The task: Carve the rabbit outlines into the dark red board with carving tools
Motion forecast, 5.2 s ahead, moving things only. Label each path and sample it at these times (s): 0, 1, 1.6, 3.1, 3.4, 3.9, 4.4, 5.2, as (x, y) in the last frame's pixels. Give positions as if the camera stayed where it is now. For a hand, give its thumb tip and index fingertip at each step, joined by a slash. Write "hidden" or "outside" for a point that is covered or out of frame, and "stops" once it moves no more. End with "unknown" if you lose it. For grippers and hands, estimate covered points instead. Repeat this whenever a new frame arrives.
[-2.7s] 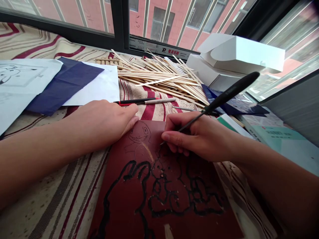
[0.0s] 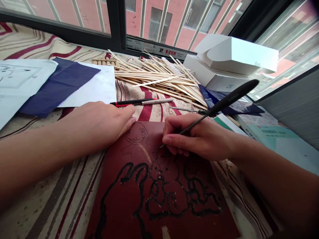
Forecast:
black-handled carving tool: (210, 114) (206, 113) (209, 114) (214, 117) (213, 119) (209, 125) (209, 123) (211, 122)
right hand: (160, 146)/(173, 148) (160, 147)/(171, 147) (159, 144)/(173, 145) (160, 152)/(175, 151) (157, 151)/(171, 150) (152, 155)/(166, 154) (152, 153)/(162, 152) (155, 149)/(169, 152)

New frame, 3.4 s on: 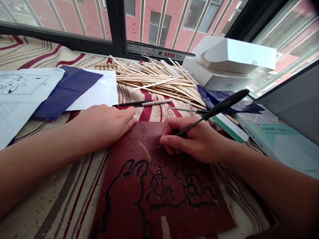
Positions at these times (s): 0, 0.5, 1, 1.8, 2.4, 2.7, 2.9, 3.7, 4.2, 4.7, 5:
black-handled carving tool: (205, 118) (201, 123) (202, 122) (204, 120) (207, 117) (205, 117) (205, 116) (201, 115) (203, 113) (202, 120) (198, 121)
right hand: (155, 148)/(169, 147) (151, 152)/(164, 151) (151, 150)/(161, 149) (154, 147)/(167, 149) (156, 145)/(171, 148) (159, 145)/(172, 150) (159, 147)/(171, 149) (157, 148)/(172, 147) (158, 147)/(171, 147) (148, 147)/(165, 146) (149, 147)/(164, 147)

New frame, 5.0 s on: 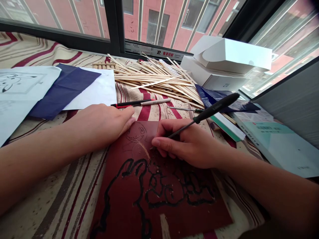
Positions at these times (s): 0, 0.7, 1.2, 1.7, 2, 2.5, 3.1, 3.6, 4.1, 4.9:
black-handled carving tool: (196, 120) (200, 119) (199, 122) (205, 126) (206, 125) (205, 124) (207, 124) (213, 126) (217, 129) (209, 118)
right hand: (148, 147)/(163, 146) (152, 143)/(167, 147) (150, 143)/(162, 148) (153, 145)/(167, 151) (154, 147)/(167, 152) (155, 152)/(168, 156) (154, 152)/(167, 155) (155, 150)/(167, 156) (158, 155)/(173, 160) (158, 152)/(173, 155)

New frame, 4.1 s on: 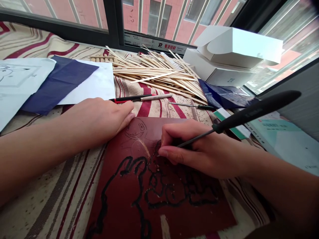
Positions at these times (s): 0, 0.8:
black-handled carving tool: (224, 125) (215, 114)

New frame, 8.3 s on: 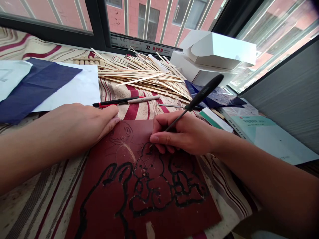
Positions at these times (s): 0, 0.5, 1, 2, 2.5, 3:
right hand: (149, 144)/(162, 145) (151, 145)/(164, 146) (150, 146)/(165, 149) (147, 142)/(161, 143) (144, 138)/(158, 137) (143, 136)/(158, 135)

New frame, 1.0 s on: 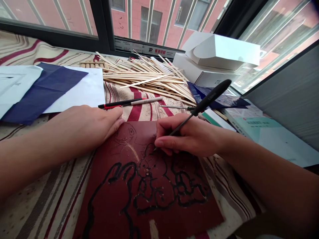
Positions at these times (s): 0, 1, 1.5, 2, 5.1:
black-handled carving tool: (193, 114) (189, 110) (187, 107) (189, 106) (191, 100)
right hand: (154, 146)/(168, 149) (150, 143)/(164, 144) (147, 139)/(161, 138) (147, 137)/(161, 136) (152, 124)/(163, 128)

